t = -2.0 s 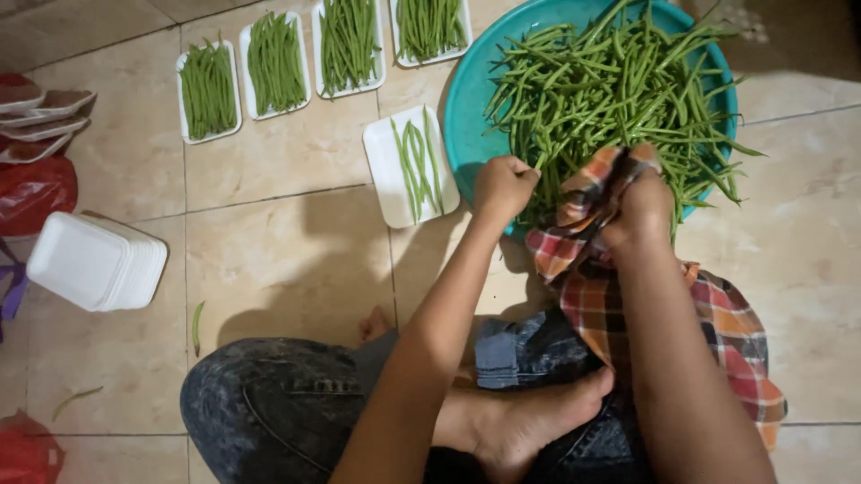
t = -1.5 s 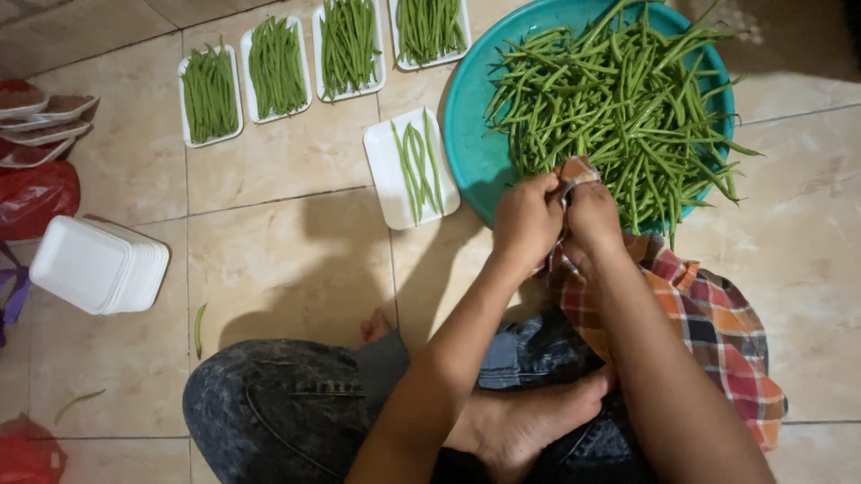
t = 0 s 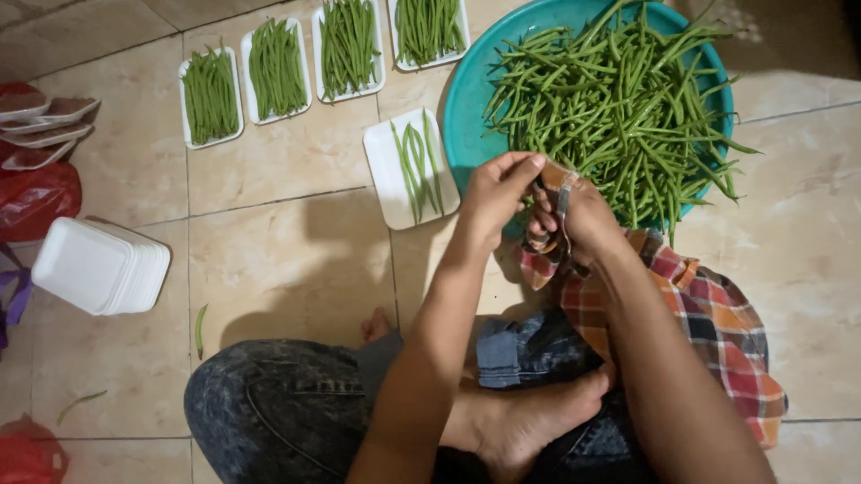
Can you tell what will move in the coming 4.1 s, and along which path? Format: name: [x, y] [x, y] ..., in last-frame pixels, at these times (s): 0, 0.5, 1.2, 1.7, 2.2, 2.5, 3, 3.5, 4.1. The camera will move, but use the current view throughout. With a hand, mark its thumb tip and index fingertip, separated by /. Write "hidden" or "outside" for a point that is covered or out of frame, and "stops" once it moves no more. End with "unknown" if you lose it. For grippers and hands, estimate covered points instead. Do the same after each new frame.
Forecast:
orange plaid cloth: [679, 307] [674, 306] [680, 305] [683, 305] [683, 304] [679, 301] [684, 306] [682, 305] [699, 317]
green bean: hidden [509, 175] [411, 133] [410, 130] [415, 146] [419, 158] stops
left hand: [539, 160]/[541, 159] [507, 146]/[510, 147] [430, 138]/[431, 142] [426, 141]/[426, 146] [450, 128]/[432, 118] [538, 134]/[532, 143] [545, 156]/[540, 155] [571, 182]/[570, 178] [584, 239]/[583, 240]
right hand: [544, 160]/[536, 192] [522, 179]/[525, 211] [538, 170]/[536, 206] [546, 163]/[543, 202] [549, 162]/[543, 204] [505, 227]/[507, 257] [562, 158]/[544, 194] [592, 165]/[570, 175] [639, 142]/[628, 157]

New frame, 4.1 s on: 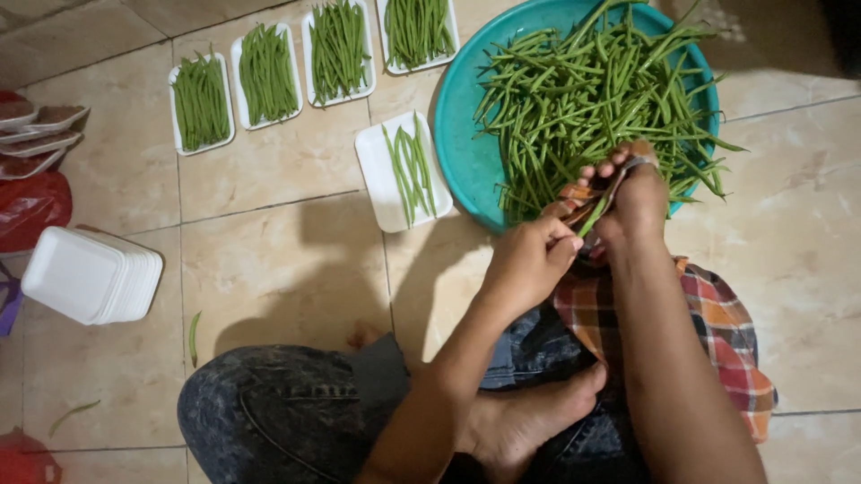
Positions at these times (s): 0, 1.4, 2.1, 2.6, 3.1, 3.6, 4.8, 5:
orange plaid cloth: [693, 316] [607, 274] [674, 301] [666, 303] [661, 298] [656, 296] [668, 302] [671, 305]
green bean: [593, 216] [573, 191] [511, 175] [471, 165] [406, 146] hidden hidden hidden
left hand: [577, 241]/[576, 241] [524, 226]/[541, 233] [523, 178]/[522, 173] [455, 146]/[460, 144] [409, 130]/[407, 131] [419, 134]/[404, 132] [541, 192]/[538, 193] [543, 199]/[540, 200]
right hand: [630, 143]/[619, 158] [637, 126]/[618, 141] [536, 164]/[532, 199] [501, 208]/[504, 239] [506, 198]/[514, 227] [508, 195]/[503, 232] [540, 157]/[524, 176] [557, 170]/[547, 188]

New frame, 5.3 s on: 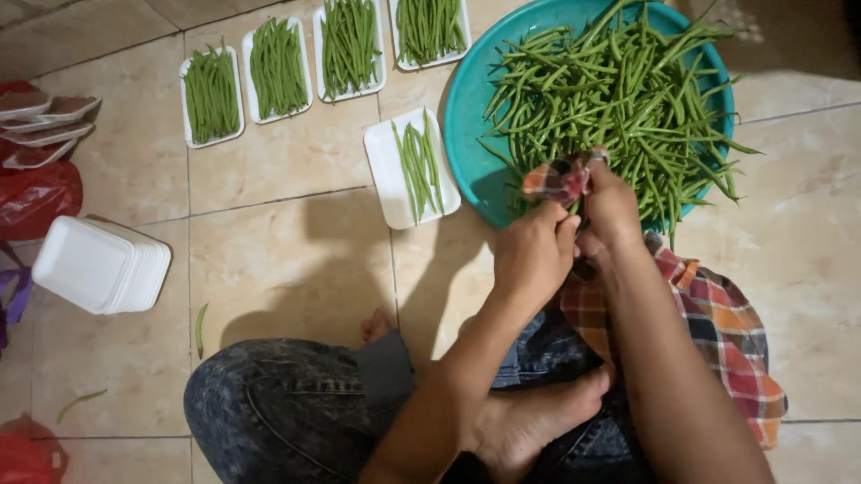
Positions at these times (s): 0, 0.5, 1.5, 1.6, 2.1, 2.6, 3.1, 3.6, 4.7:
orange plaid cloth: [686, 309] [616, 277] [680, 306] [680, 305] [599, 277] [601, 276] [696, 312] [608, 282] [618, 266]
green bean: [574, 207] [612, 237] hidden hidden [565, 209] [538, 224] [558, 236] [577, 244] [576, 254]
left hand: [574, 220]/[564, 226] [586, 276]/[576, 281] [533, 194]/[553, 217] [534, 210]/[548, 232] [521, 236]/[523, 268] [519, 215]/[517, 208] [567, 222]/[553, 223] [571, 266]/[560, 247] [527, 298]/[523, 289]
right hand: [593, 160]/[581, 180] [656, 142]/[650, 153] [534, 187]/[542, 221] [542, 176]/[542, 215] [612, 145]/[605, 165] [587, 154]/[588, 203] [590, 161]/[585, 178] [632, 143]/[621, 166] [729, 133]/[719, 143]

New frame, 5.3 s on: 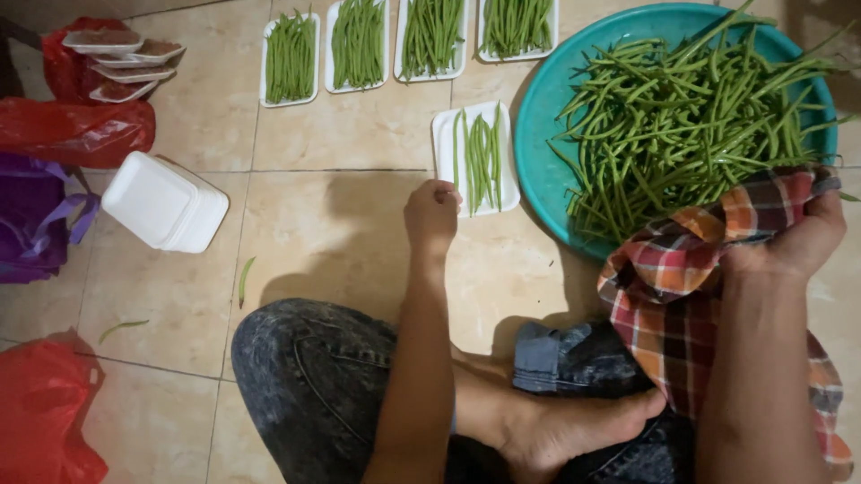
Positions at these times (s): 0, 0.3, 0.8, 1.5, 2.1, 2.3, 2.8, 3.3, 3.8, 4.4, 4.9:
orange plaid cloth: [679, 289] [681, 287] [678, 287] [672, 291] [678, 280] [672, 280] [737, 348] [667, 307] [679, 308] [755, 349] [746, 342]
green bean: hidden hidden hidden hidden hidden hidden hidden [671, 253] [696, 254] [632, 268] [594, 181]
left hand: [449, 198]/[459, 194] [456, 195]/[457, 193] [450, 192]/[460, 193] [601, 192]/[581, 211] [602, 180]/[593, 182] [616, 168]/[615, 164] [644, 213]/[634, 217] [662, 270]/[646, 274] [650, 279]/[636, 297] [625, 207]/[619, 203] [587, 151]/[592, 150]
right hand: [821, 174]/[806, 182] [830, 174]/[809, 185] [815, 172]/[807, 189] [792, 178]/[765, 187] [769, 164]/[708, 160] [752, 150]/[685, 156] [655, 184]/[636, 196] [727, 175]/[709, 186] [806, 191]/[774, 190] [664, 182]/[649, 211] [600, 204]/[601, 230]

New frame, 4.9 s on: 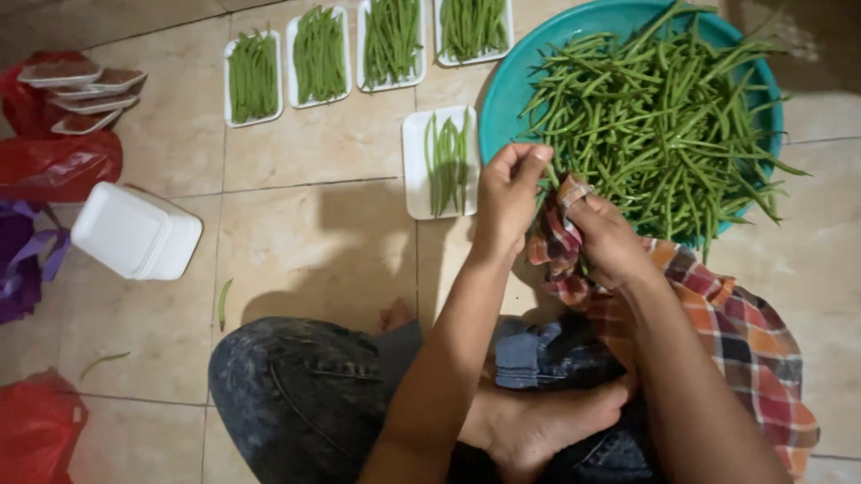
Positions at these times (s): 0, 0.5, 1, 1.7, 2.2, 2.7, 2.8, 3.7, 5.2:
orange plaid cloth: [706, 320] [692, 311] [618, 290] [623, 275] [632, 270] [653, 304] [648, 313] [662, 311] [715, 339]
teal basin of green beans: [630, 122] [630, 122] [630, 122] [630, 122] [630, 122] [630, 122] [629, 121] [615, 152] [618, 144]
green bean: [552, 176] [501, 155] [453, 137] hidden hidden hidden hidden hidden hidden
left hand: [542, 148]/[547, 146] [447, 101]/[454, 102] [444, 108]/[455, 108] [463, 123]/[460, 124] [466, 103]/[464, 113] [551, 253]/[554, 228] [542, 251]/[546, 238] [543, 217]/[550, 217] [555, 244]/[561, 241]
right hand: [560, 198]/[562, 223] [554, 205]/[556, 233] [584, 191]/[578, 214] [625, 173]/[616, 201] [660, 154]/[646, 175] [596, 197]/[593, 217] [585, 223]/[590, 240] [770, 236]/[718, 207] [603, 165]/[586, 174]

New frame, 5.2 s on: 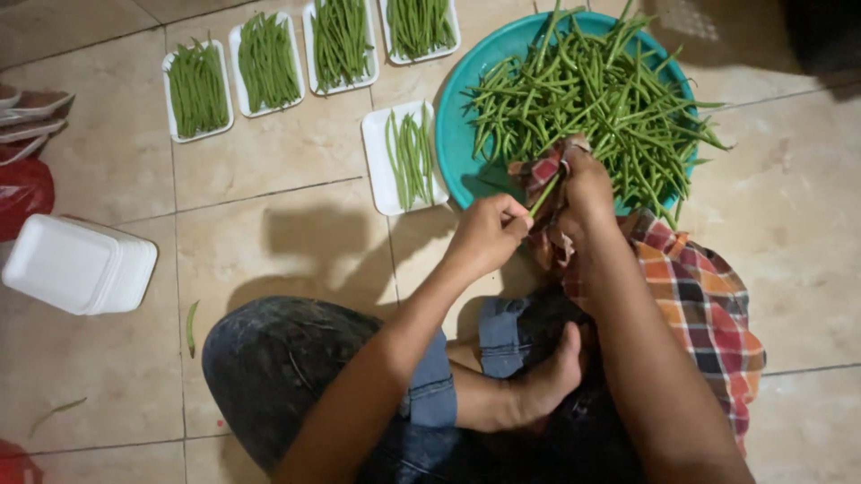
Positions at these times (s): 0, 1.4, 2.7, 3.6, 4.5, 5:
orange plaid cloth: [673, 289] [598, 240] [660, 271] [661, 273] [661, 286] [666, 290]
green bean: [545, 195] [544, 167] [419, 150] hidden hidden hidden
green bean: hidden hidden hidden [513, 177] [530, 204] [542, 222]
left hand: [524, 220]/[529, 217] [511, 208]/[523, 213] [422, 140]/[409, 140] [508, 163]/[498, 167] [528, 191]/[528, 191] [528, 237]/[526, 237]
right hand: [556, 144]/[542, 155] [636, 139]/[616, 138] [486, 220]/[497, 244] [485, 228]/[501, 245] [544, 172]/[532, 175] [574, 158]/[562, 164]

